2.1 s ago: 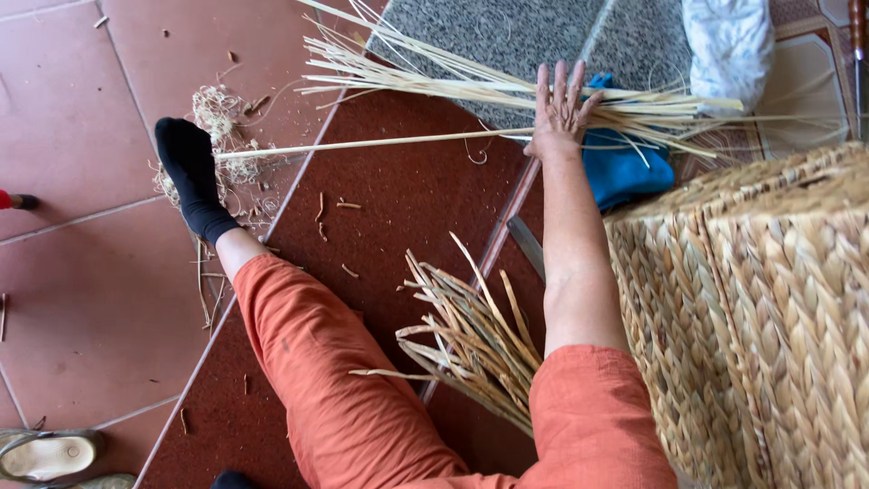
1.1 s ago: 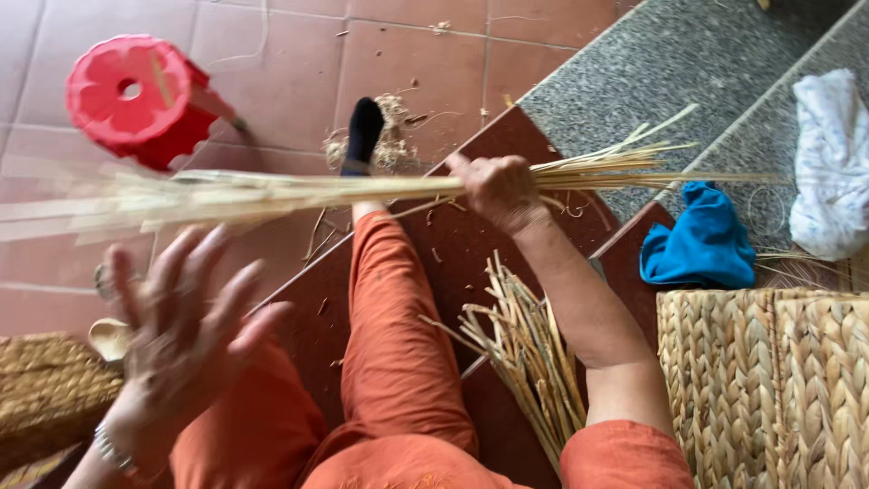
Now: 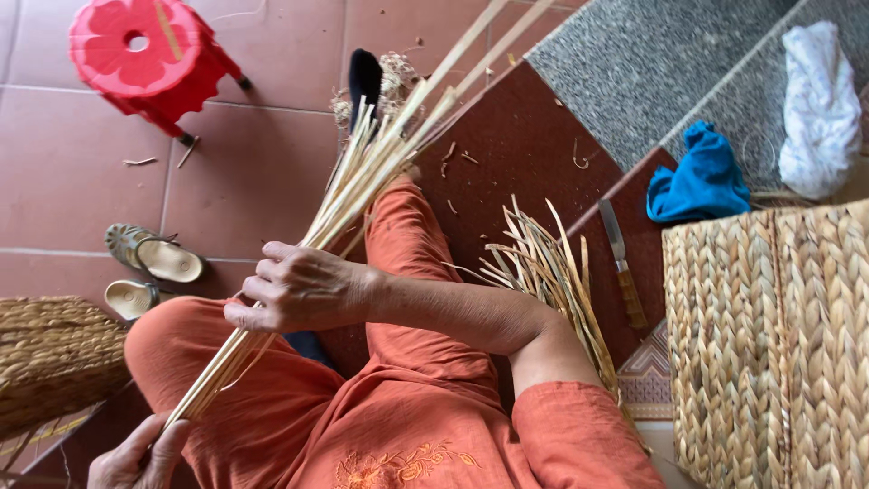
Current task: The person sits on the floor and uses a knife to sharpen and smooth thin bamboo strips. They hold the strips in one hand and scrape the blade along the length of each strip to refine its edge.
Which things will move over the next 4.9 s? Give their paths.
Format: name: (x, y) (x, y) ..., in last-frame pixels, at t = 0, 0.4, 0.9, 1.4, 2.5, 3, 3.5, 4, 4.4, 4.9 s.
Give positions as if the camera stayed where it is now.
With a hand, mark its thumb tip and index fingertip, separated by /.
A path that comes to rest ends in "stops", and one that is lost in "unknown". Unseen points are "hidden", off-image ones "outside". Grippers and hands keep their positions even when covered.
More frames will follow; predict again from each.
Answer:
bundle of bamboo strips: (258, 326) (126, 330) (203, 294) (202, 309) (216, 259) (250, 219) (260, 220) (309, 264) (295, 251) (295, 251)
small bunch of bamboo strips: hidden hidden hidden hidden hidden hidden hidden (163, 228) (184, 241) (283, 232)
left hand: (181, 414)/(181, 401) (132, 357)/(137, 360) (206, 267)/(206, 275) (211, 266)/(199, 276) (220, 248)/(214, 245) (260, 217)/(255, 214) (266, 191)/(272, 191) (179, 191)/(182, 202) (183, 221)/(187, 228) (274, 224)/(274, 223)
right hand: (245, 316)/(233, 301) (169, 302)/(98, 258) (376, 169)/(353, 177) (333, 200)/(321, 205) (245, 180)/(242, 180) (258, 167)/(247, 162) (258, 169)/(258, 171) (291, 214)/(296, 226) (273, 259)/(295, 269) (287, 206)/(281, 198)

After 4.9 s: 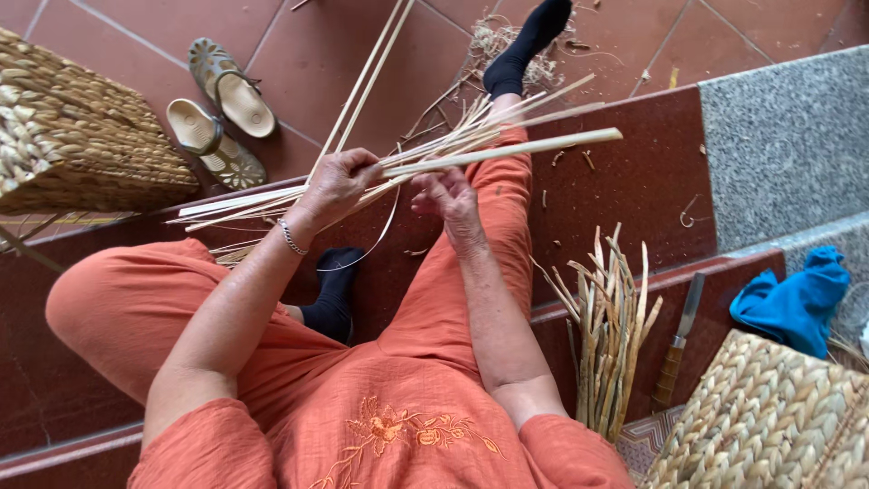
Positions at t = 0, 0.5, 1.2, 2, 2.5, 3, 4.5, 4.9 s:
small bunch of bamboo strips: (387, 171) (432, 207) (400, 210) (396, 220) (405, 207) (400, 198) (410, 205) (410, 205)
thin bamboo strip: hidden hidden hidden hidden hidden hidden (418, 274) (391, 311)
knife with wooden handle: (679, 340) (679, 340) (679, 340) (679, 340) (691, 349) (691, 290) (442, 288) (478, 288)
left hand: (389, 165)/(387, 162) (420, 193)/(418, 192) (397, 192)/(396, 186) (401, 185)/(405, 181) (371, 162)/(373, 153) (400, 176)/(398, 175) (409, 287)/(407, 277) (381, 325)/(384, 314)
right hand: (421, 162)/(416, 147) (462, 179)/(454, 173) (428, 174)/(423, 200) (658, 314)/(658, 314) (682, 346)/(713, 340) (695, 294)/(710, 274) (447, 291)/(439, 260) (482, 287)/(474, 269)

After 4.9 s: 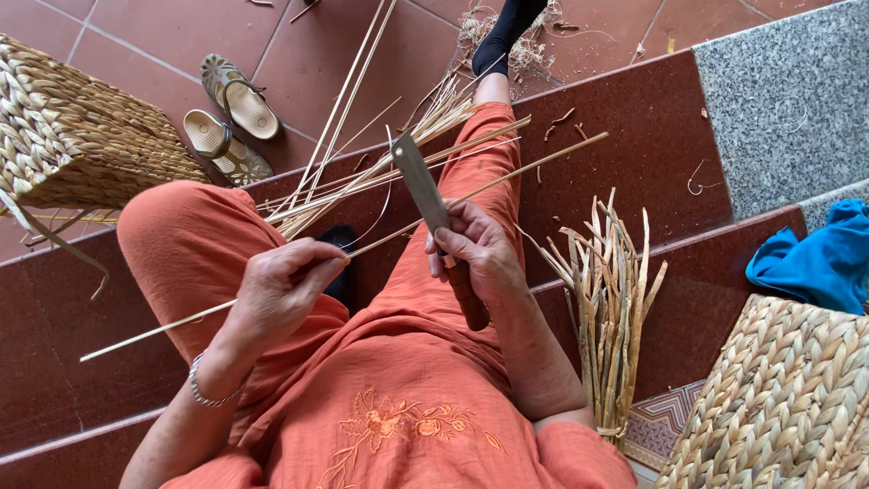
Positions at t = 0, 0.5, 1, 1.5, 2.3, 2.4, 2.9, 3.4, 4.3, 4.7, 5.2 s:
thin bamboo strip: (350, 254) (329, 280) (289, 234) (386, 205) (536, 142) (543, 147) (526, 167) (513, 186) (331, 220) (276, 252) (234, 263)
knife with wooden handle: (443, 234) (491, 214) (618, 185) (444, 218) (414, 250) (412, 251) (458, 230) (495, 213) (517, 197) (409, 226) (478, 203)
left hand: (340, 266)/(343, 257) (297, 299)/(302, 288) (273, 250)/(279, 240) (356, 211)/(359, 202) (369, 242)/(378, 236) (373, 243)/(382, 237) (340, 265)/(353, 265) (273, 287)/(286, 283) (127, 265)/(136, 257) (340, 230)/(334, 199) (353, 216)/(347, 211)
right hand: (443, 230)/(437, 214) (491, 210)/(488, 195) (615, 175)/(612, 161) (448, 211)/(444, 188) (414, 245)/(409, 220) (411, 247)/(407, 224) (456, 224)/(456, 205) (492, 210)/(497, 190) (517, 190)/(521, 176) (411, 218)/(412, 202) (479, 188)/(482, 171)

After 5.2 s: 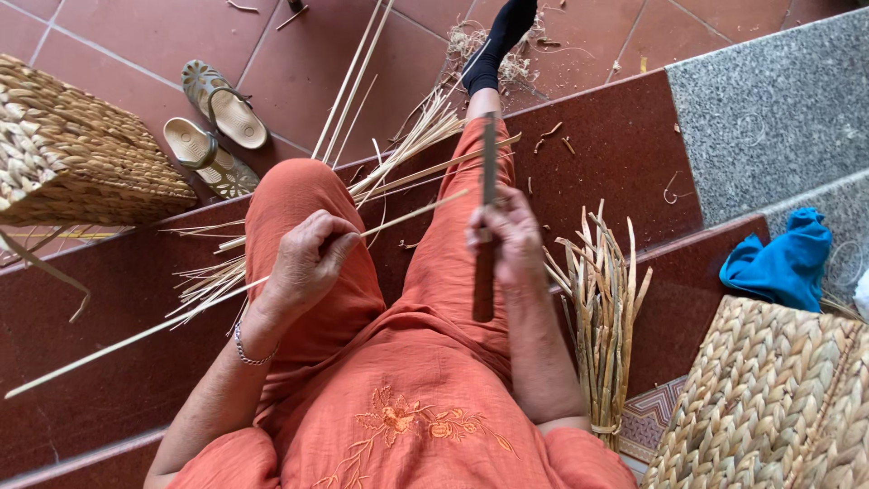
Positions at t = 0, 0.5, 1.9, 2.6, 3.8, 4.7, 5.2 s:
thin bamboo strip: (251, 285) (301, 272) (345, 269) (297, 279) hidden (390, 200) (445, 176)
knife with wooden handle: (486, 220) (446, 241) (474, 233) (548, 208) (523, 209) (450, 221) (472, 215)
left hand: (367, 234)/(361, 230) (369, 238)/(367, 233) (327, 281)/(331, 271) (269, 292)/(275, 280) (37, 176)/(44, 183) (352, 220)/(371, 220) (366, 243)/(360, 221)
right hand: (487, 205)/(488, 189) (447, 231)/(440, 209) (476, 230)/(474, 221) (557, 199)/(549, 188) (527, 192)/(531, 154) (451, 208)/(439, 170) (473, 205)/(472, 161)

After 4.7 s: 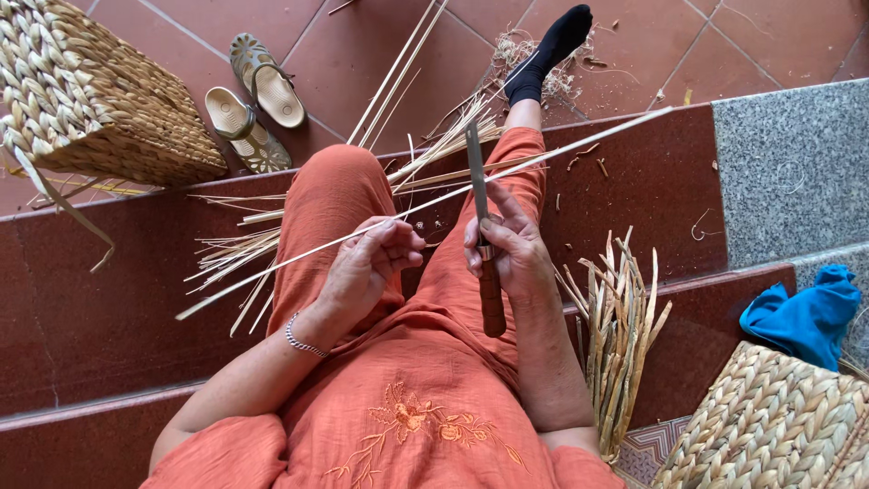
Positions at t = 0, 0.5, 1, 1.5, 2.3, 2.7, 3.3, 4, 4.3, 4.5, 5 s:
thin bamboo strip: (428, 204) (484, 188) (491, 221) (444, 248) (389, 259) (334, 277) (268, 300) (259, 261) (244, 251) (245, 248) (261, 242)
knife with wooden handle: (483, 234) (506, 231) (444, 267) (472, 256) (540, 230) (494, 240) (513, 234) (475, 270) (453, 276) (466, 277) (455, 289)
left hand: (387, 219)/(406, 222) (398, 244)/(395, 221) (407, 263)/(406, 253) (369, 285)/(373, 279) (290, 293)/(300, 282) (355, 281)/(361, 264) (392, 256)/(391, 250) (382, 232)/(384, 230) (413, 234)/(409, 227) (420, 236)/(419, 230) (423, 243)/(422, 236)
right hand: (487, 221)/(480, 181) (509, 221)/(514, 176) (445, 264)/(439, 240) (475, 252)/(472, 236) (540, 224)/(542, 216) (493, 237)/(494, 229) (512, 223)/(507, 217) (483, 254)/(472, 204) (467, 254)/(433, 218) (486, 252)/(447, 215) (477, 263)/(435, 235)

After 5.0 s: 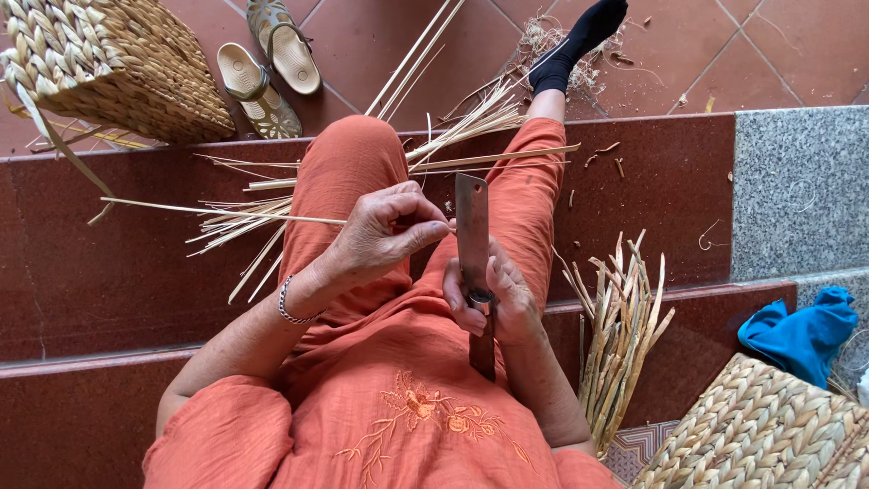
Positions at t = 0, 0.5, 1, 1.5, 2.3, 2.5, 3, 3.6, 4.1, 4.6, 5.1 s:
thin bamboo strip: (278, 216) (278, 217) (277, 214) (278, 213) (283, 210) (278, 216) (279, 221) (288, 219) (295, 225) (311, 221) (302, 229)
right hand: (501, 259)/(458, 225) (501, 254)/(453, 225) (497, 256)/(453, 226) (497, 260)/(464, 236) (516, 252)/(455, 224) (516, 248)/(457, 223) (508, 254)/(459, 228) (520, 256)/(460, 223) (507, 251)/(457, 243) (522, 250)/(456, 229) (510, 248)/(460, 251)

